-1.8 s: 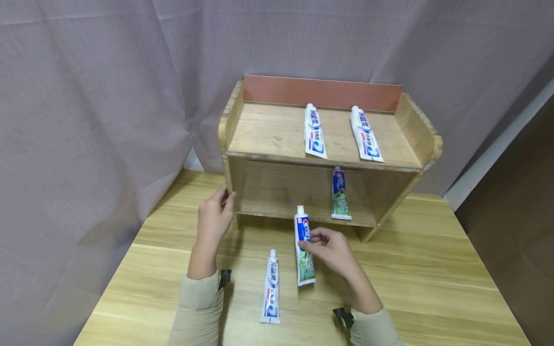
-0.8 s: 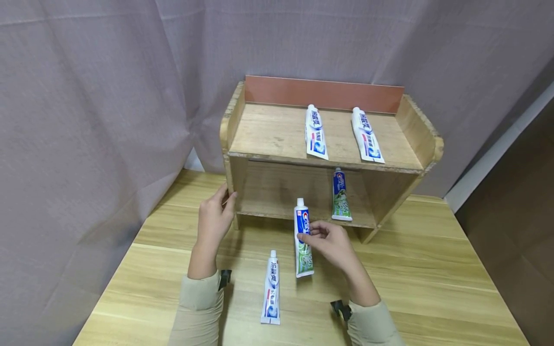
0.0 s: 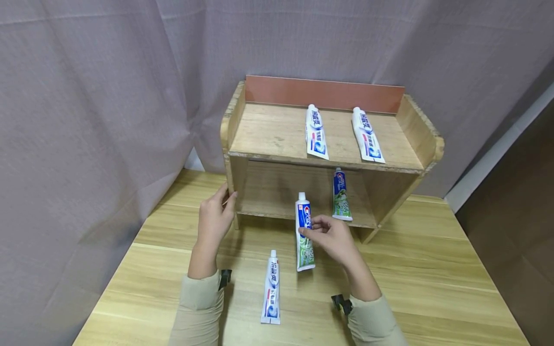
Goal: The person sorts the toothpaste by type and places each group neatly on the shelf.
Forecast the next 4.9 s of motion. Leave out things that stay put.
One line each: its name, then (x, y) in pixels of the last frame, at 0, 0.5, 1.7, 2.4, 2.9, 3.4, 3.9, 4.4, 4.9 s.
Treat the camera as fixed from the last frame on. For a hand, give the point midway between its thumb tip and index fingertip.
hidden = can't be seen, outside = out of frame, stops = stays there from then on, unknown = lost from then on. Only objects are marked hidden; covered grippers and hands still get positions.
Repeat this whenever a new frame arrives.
blue and green Crest toothpaste tube: (304, 234) (306, 228) (306, 222) (308, 217) (308, 212) (307, 204) (305, 198) (306, 194) (306, 191)
right hand: (313, 227) (315, 223) (315, 216) (316, 212) (316, 207) (315, 198) (314, 194) (313, 190) (313, 186)

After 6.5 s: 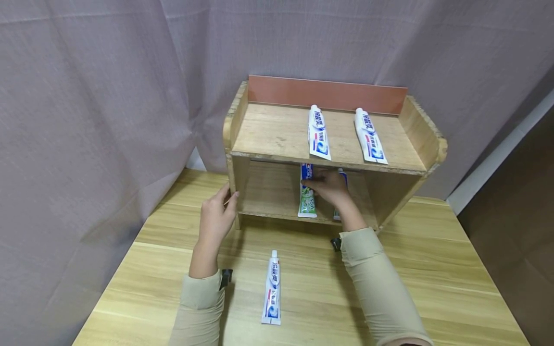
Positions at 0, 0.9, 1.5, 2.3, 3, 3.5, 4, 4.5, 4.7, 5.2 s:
right hand: (316, 181) (315, 182) (316, 183) (318, 181) (317, 183) (315, 191) (316, 203) (314, 213) (311, 219) (304, 232)

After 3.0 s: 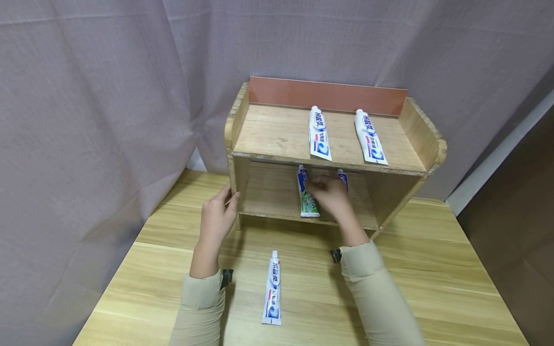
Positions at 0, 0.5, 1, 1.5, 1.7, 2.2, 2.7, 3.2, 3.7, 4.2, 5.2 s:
right hand: (317, 184) (316, 192) (316, 203) (315, 214) (311, 220) (304, 233) (295, 246) (288, 261) (285, 271) (284, 277) (283, 280)

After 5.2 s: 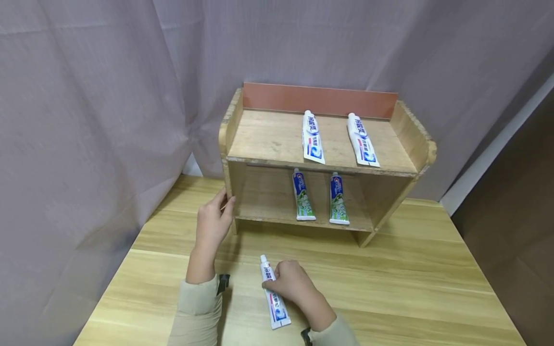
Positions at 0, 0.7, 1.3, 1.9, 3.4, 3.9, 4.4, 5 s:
white toothpaste tube with blue lettering: (274, 293) (273, 294) (277, 279) (280, 259) (282, 239) (282, 236) (282, 231) (281, 226)
right hand: (280, 284) (274, 289) (280, 273) (285, 252) (288, 233) (288, 231) (288, 226) (287, 221)

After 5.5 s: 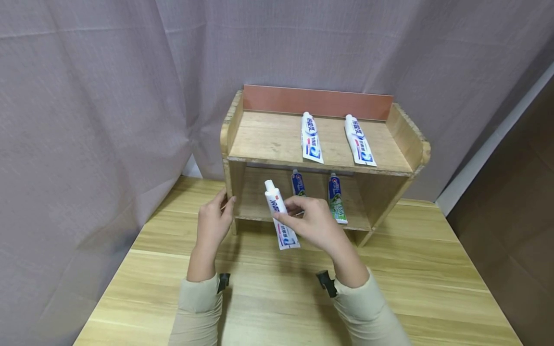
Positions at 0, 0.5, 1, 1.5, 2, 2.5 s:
white toothpaste tube with blue lettering: (280, 216) (280, 205) (278, 192) (276, 173) (275, 147) (274, 135)
right hand: (286, 213) (286, 201) (283, 188) (282, 169) (282, 140) (281, 129)

